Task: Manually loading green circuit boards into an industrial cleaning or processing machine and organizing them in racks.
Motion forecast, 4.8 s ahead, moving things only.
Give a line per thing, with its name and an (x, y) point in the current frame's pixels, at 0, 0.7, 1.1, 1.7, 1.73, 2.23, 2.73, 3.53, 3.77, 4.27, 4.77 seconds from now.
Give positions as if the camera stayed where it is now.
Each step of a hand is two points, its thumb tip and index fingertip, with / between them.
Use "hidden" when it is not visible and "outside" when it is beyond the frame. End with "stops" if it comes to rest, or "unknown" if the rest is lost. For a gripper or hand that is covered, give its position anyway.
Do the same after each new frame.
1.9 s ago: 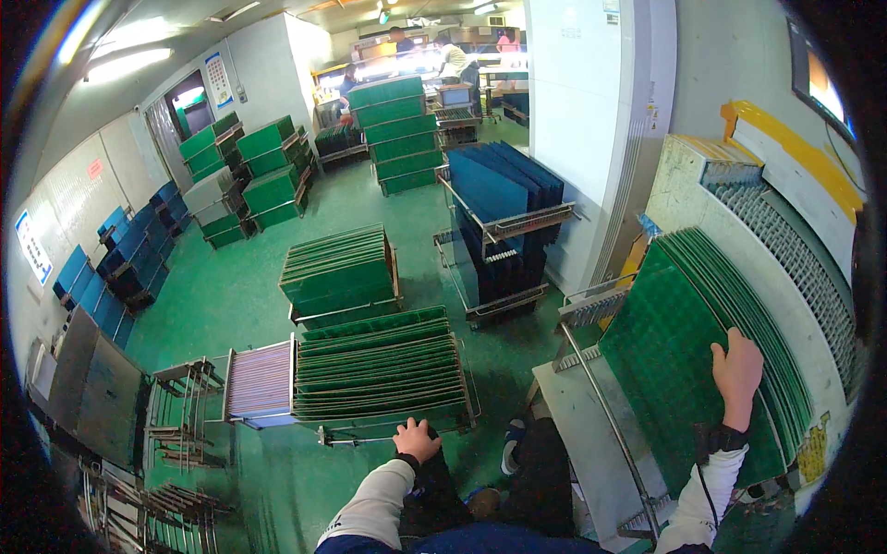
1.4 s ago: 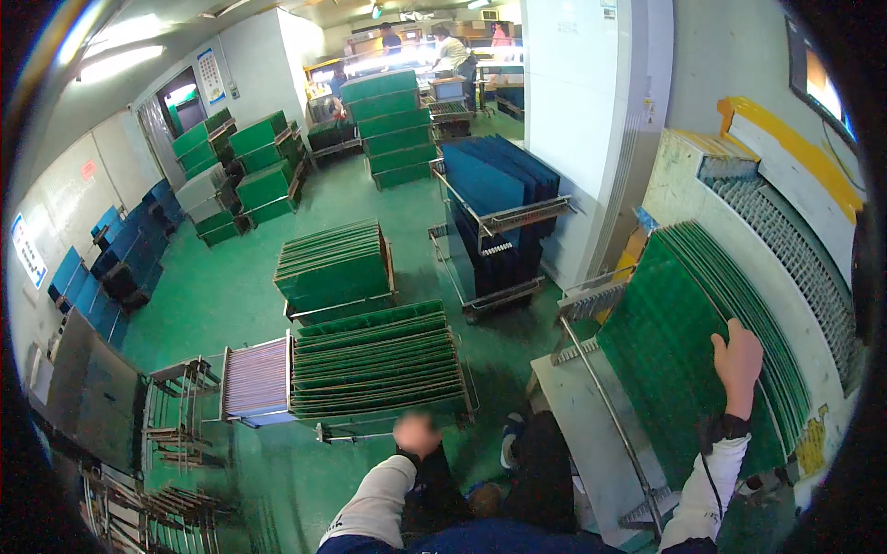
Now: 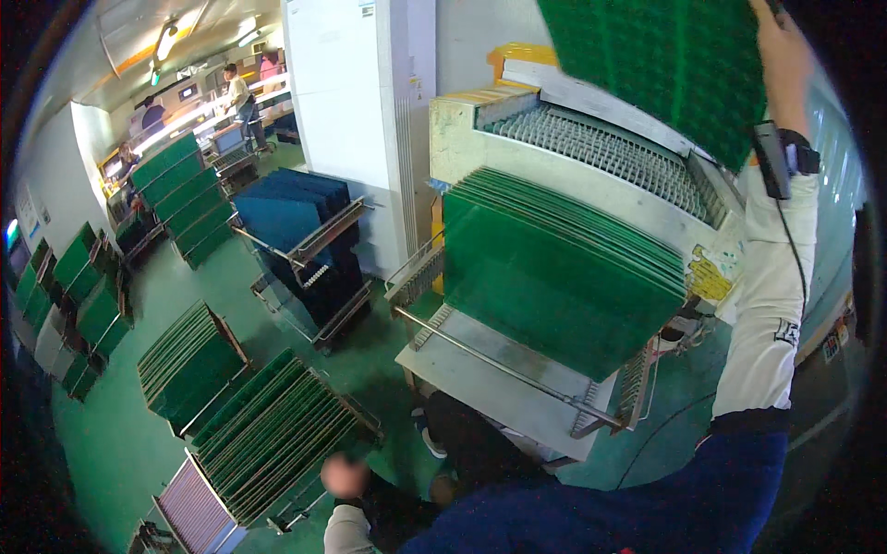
green circuit board: hidden (610, 166) (604, 147) (612, 135) (614, 131) (728, 202) stops
left hand: (361, 466)/(340, 457) (382, 502)/(359, 496) (392, 505)/(369, 500) (401, 499)/(379, 494) (402, 496)/(379, 492) (381, 462)/(359, 454) (395, 464)/(375, 456) (408, 491)/(390, 480) (411, 487)/(393, 477) stops

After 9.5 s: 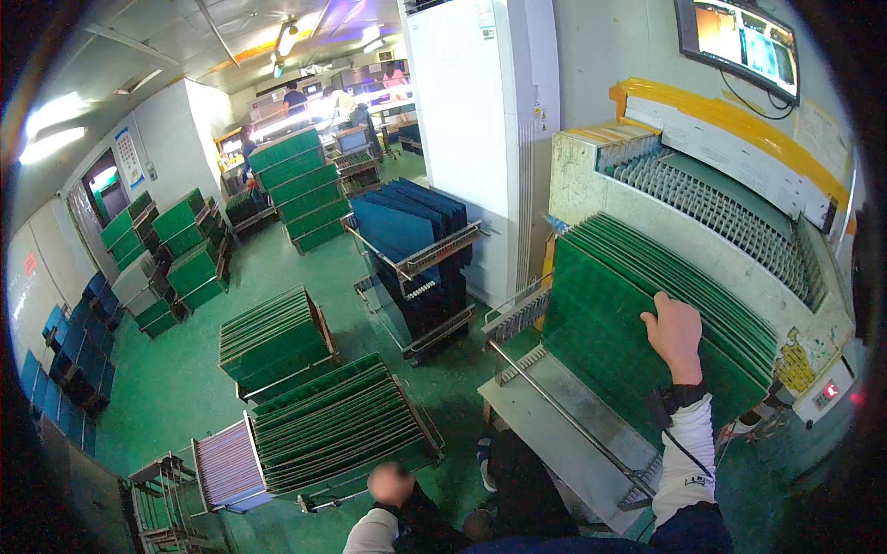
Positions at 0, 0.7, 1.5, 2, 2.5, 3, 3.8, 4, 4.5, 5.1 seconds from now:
green circuit board: (624, 338) (624, 338) (624, 338) (624, 338) (624, 338) (632, 340) (720, 181) (774, 139) (726, 178) (714, 201)

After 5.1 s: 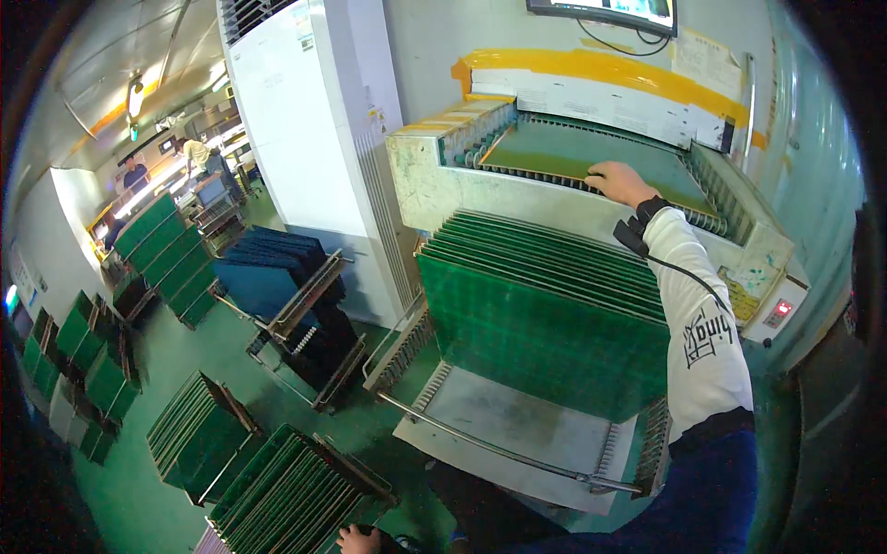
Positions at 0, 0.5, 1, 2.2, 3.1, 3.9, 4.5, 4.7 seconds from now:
green circuit board: (593, 159) (602, 160) (602, 158) (675, 205) stops
right hand: (587, 180)/(589, 174) (588, 179)/(593, 174) (591, 177)/(596, 173) (567, 334)/(565, 312) (561, 320)/(577, 313) stops

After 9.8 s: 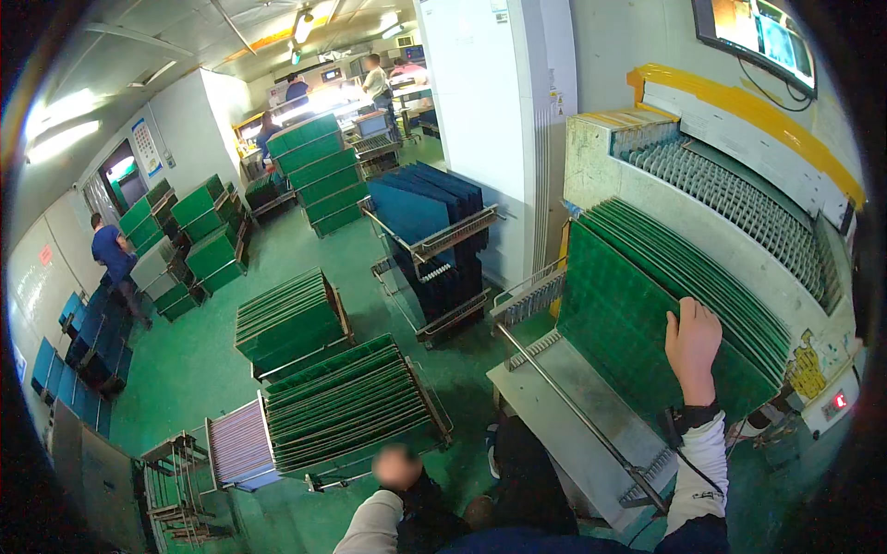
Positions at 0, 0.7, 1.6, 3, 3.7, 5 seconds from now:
green circuit board: (642, 332) (642, 332) (642, 332) (642, 332) (642, 332) (671, 298)
right hand: (673, 315)/(683, 312) (672, 315)/(683, 312) (672, 315)/(683, 311) (672, 314)/(683, 309) (673, 315)/(684, 308) (722, 251)/(730, 230)

